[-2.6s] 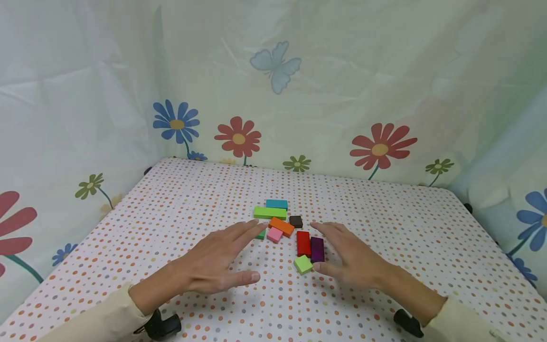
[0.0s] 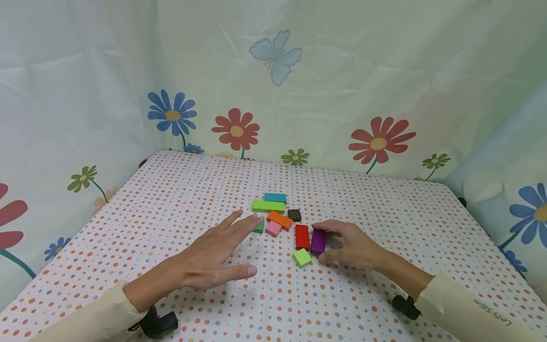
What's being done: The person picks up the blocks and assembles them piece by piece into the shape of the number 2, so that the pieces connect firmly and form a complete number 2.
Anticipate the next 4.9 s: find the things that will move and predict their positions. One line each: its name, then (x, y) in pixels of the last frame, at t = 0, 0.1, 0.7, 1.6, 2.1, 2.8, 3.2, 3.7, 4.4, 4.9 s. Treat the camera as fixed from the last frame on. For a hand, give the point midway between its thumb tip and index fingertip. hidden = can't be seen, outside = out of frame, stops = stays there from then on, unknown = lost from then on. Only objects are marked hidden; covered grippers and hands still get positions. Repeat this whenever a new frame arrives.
purple rectangular block: (318, 241) (319, 243) (322, 252) (310, 273) (307, 283) (302, 283) stops
right hand: (327, 242) (328, 242) (328, 252) (315, 277) (312, 286) (309, 287) (310, 288) (310, 290) (310, 292) (320, 288)

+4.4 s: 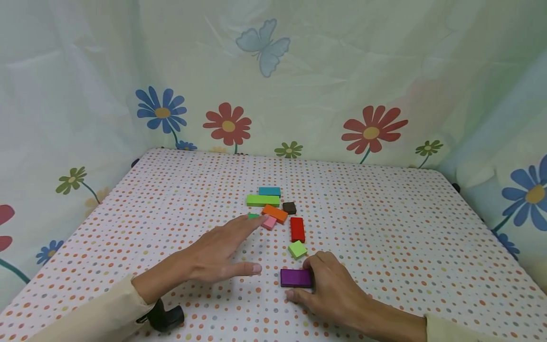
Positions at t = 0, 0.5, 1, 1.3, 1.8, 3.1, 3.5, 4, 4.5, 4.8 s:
left hand: (275, 238) (267, 220) (264, 205) (266, 200) (266, 193) (266, 199) (268, 200) (268, 201) (262, 200) (257, 200)
right hand: (306, 283) (316, 279) (320, 275) (317, 275) (314, 275) stops

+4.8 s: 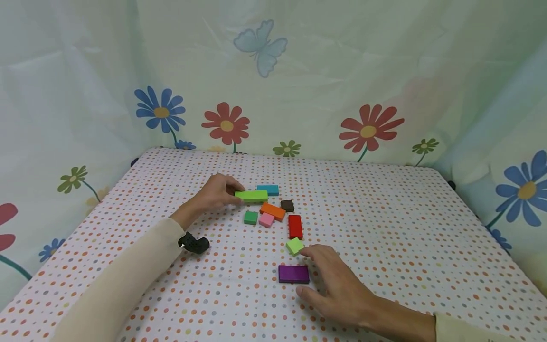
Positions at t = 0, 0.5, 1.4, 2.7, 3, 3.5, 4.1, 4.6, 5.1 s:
long lime green block: (251, 197) (249, 203) (253, 215) (255, 255) (257, 262) (257, 269) stops
left hand: (256, 198) (253, 206) (256, 217) (257, 257) (258, 264) (258, 270) (258, 274) stops
right hand: (309, 270) (309, 270) (310, 268) (311, 264) stops

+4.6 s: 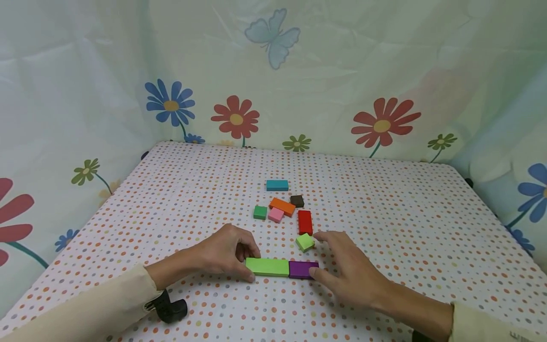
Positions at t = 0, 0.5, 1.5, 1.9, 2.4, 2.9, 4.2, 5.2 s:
red rectangular block: (305, 222) (305, 222) (305, 227) (305, 226) (303, 225) (303, 222) (295, 218) (279, 231)
left hand: (268, 271) (269, 271) (272, 264) (275, 256) (270, 250) (269, 250) (266, 246) (265, 244)
right hand: (323, 250) (320, 235) (314, 227) (315, 228) (313, 225) (316, 222) (308, 221) (292, 235)

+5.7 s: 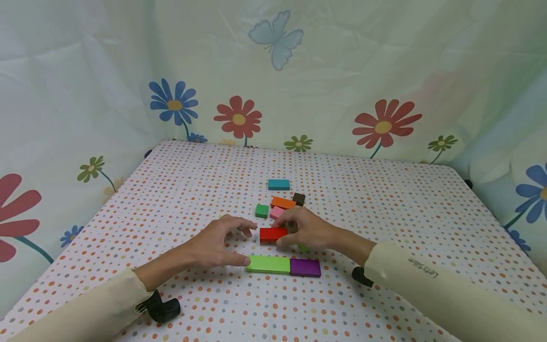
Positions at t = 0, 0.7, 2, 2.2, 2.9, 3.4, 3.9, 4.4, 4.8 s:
red rectangular block: (273, 235) (267, 236) (265, 242) (265, 242) (266, 243) stops
left hand: (266, 243) (265, 245) (265, 246) (265, 246) (267, 254) (270, 256) stops
right hand: (286, 238) (279, 240) (277, 245) (277, 246) (277, 244) (285, 234) (298, 214) (312, 198) (306, 199)

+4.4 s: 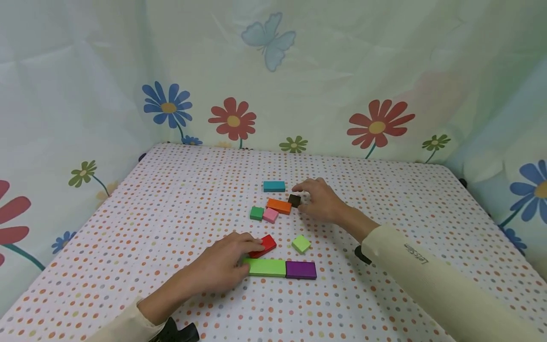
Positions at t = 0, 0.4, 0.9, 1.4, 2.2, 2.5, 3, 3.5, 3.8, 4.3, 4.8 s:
orange rectangular block: (279, 206) (279, 206) (278, 205) (278, 205) (279, 201) (280, 202) (280, 202) (282, 204) (285, 211) (284, 218) (283, 224)
right hand: (307, 199) (302, 200) (291, 206) (291, 208) (292, 204) (292, 205) (293, 205) (295, 207) (298, 213) (297, 220) (297, 226)

